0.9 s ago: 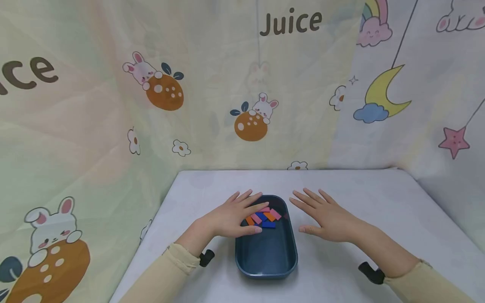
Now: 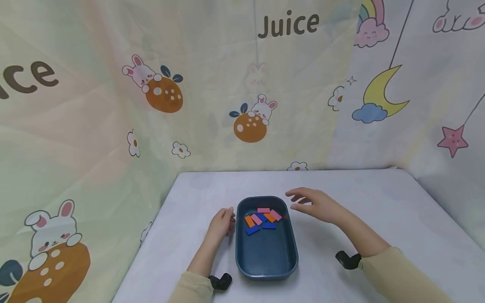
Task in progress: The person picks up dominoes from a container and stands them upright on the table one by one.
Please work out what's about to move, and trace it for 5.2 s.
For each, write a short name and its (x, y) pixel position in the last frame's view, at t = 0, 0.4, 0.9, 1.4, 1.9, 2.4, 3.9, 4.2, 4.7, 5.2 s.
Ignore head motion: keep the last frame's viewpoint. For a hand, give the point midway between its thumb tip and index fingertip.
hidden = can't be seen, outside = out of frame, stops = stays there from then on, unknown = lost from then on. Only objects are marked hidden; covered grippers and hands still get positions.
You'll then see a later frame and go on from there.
orange domino: (249, 221) (249, 221) (249, 221) (249, 221) (249, 221) (249, 224) (251, 208) (263, 199) (290, 199) (303, 211)
left hand: (234, 212) (239, 218) stops
right hand: (290, 202) (276, 200) (255, 202) (248, 210) (246, 216) (247, 219) (252, 208) (264, 198) (292, 197) (305, 209)

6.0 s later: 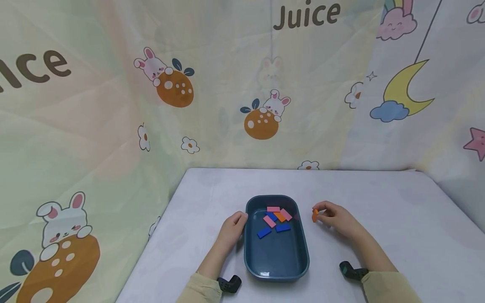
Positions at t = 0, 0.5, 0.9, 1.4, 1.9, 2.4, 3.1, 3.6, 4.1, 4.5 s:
left hand: (248, 220) (248, 220) (248, 220) (249, 220) (249, 220) (248, 220) (249, 220) (247, 208) (251, 197) (255, 197)
right hand: (317, 214) (318, 215) (318, 214) (318, 212) (312, 215) (311, 214) (312, 201) (273, 209) (257, 222) (257, 231)

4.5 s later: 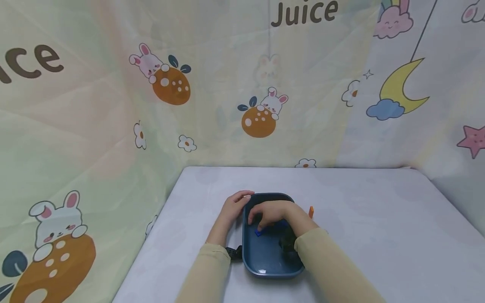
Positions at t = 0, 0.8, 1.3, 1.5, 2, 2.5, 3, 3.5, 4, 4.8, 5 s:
blue domino: (259, 231) (258, 232) (258, 220) (261, 209) (288, 193) (307, 198) (321, 202) (323, 210) stops
right hand: (255, 229) (260, 234) (262, 222) (264, 212) (289, 196) (308, 198) (323, 202) (325, 211) (326, 213) (325, 203) (321, 200)

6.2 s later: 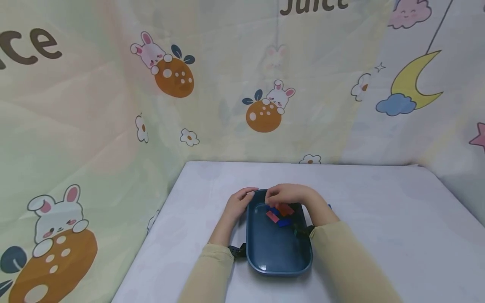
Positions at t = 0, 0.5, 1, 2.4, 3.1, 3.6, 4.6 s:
pink domino: (271, 204) (266, 205) (262, 206) (264, 211) (266, 209) (269, 204) (334, 196)
right hand: (269, 205) (262, 209) (261, 209) (263, 212) (265, 211) (270, 206) (337, 196)

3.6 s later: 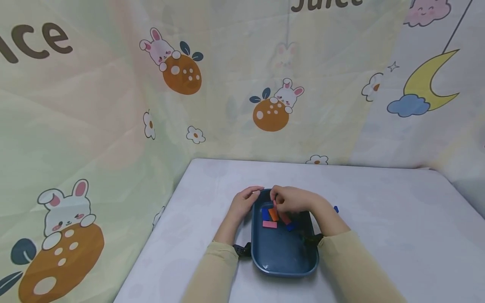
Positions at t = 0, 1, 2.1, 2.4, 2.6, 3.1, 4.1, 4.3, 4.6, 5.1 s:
pink domino: (275, 205) (343, 198) (351, 212) stops
right hand: (276, 206) (345, 198) (354, 214) (353, 215) (353, 216) (352, 216) (344, 207) (327, 207) (297, 209) (271, 218)

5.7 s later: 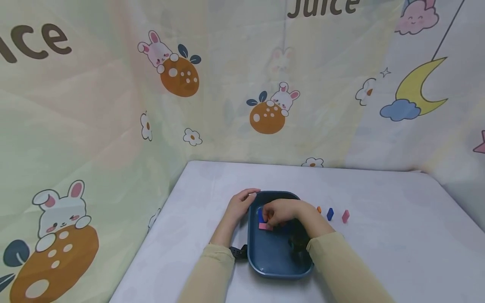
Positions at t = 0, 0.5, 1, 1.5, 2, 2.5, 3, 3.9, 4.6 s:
pink domino: (264, 226) (263, 227) (263, 223) (265, 211) (282, 201) (315, 200) (350, 204) (358, 216) (358, 216)
right hand: (268, 227) (268, 230) (268, 226) (269, 217) (285, 206) (318, 204) (352, 209) (363, 218) (363, 220)

